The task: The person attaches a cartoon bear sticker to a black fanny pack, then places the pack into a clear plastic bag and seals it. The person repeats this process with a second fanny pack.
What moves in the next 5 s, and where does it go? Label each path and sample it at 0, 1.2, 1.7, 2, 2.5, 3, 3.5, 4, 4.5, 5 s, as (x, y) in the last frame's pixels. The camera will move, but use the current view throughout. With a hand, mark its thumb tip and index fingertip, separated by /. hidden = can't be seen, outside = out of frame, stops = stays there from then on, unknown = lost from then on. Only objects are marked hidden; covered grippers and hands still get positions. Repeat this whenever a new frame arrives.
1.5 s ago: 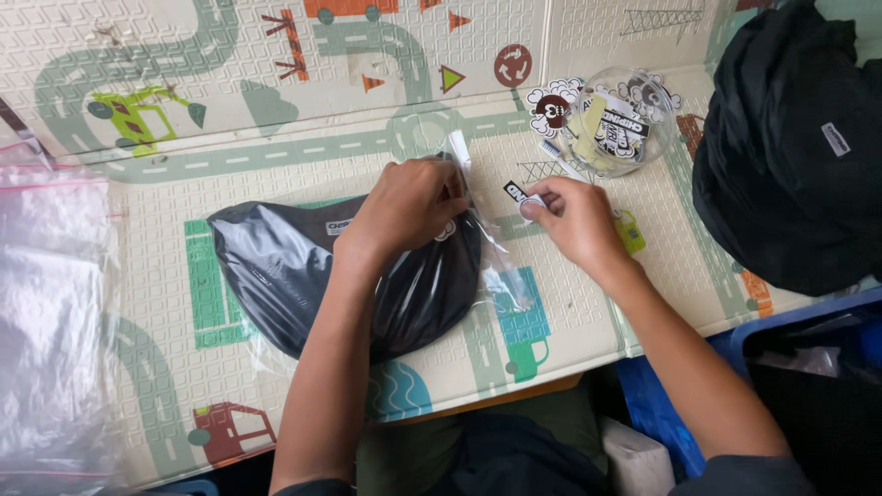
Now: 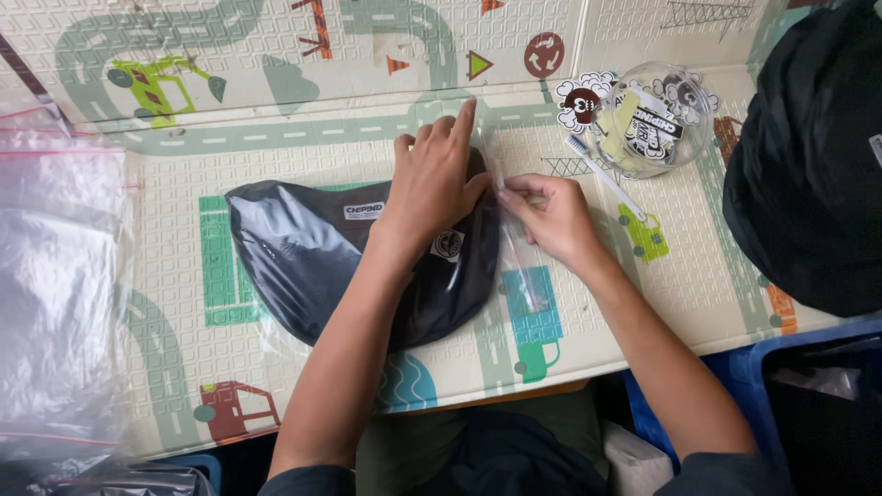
left hand: (484, 181)/(469, 101) (495, 156)/(489, 156) (499, 164)/(496, 161) (499, 164)/(496, 160) (494, 159)/(493, 158) (496, 161)/(494, 159) (497, 165)/(494, 161) (497, 163)/(495, 160) (498, 165)/(498, 162) (502, 171)/(501, 167)
right hand: (504, 195)/(503, 187) (505, 204)/(506, 202) (498, 176)/(498, 172) (504, 178)/(504, 177) (507, 179)/(503, 178) (505, 187)/(505, 180) (503, 187)/(507, 182) (509, 185)/(508, 182) (507, 187)/(507, 186) (511, 179)/(506, 179)

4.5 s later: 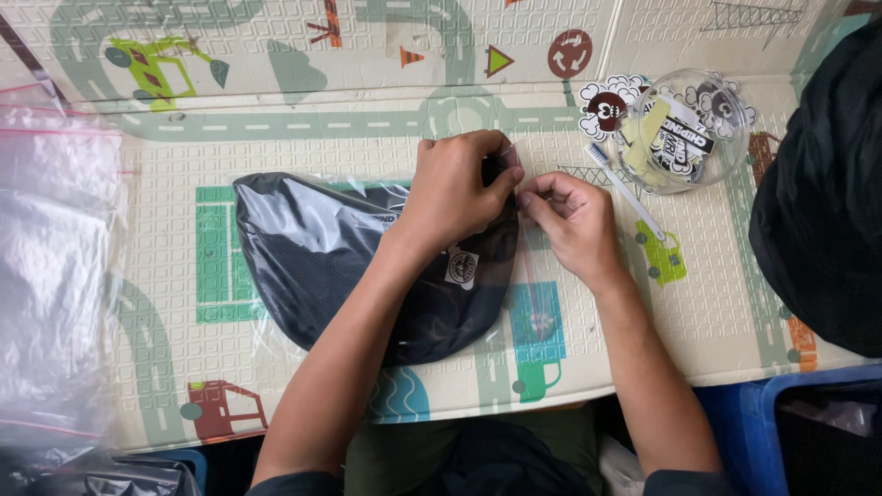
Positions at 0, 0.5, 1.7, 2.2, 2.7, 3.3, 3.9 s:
left hand: (512, 174)/(512, 170) (516, 181)/(515, 176) (512, 170)/(512, 168) (507, 165)/(507, 162) (505, 163)/(507, 159) (510, 167)/(509, 162) (486, 132)/(473, 138)

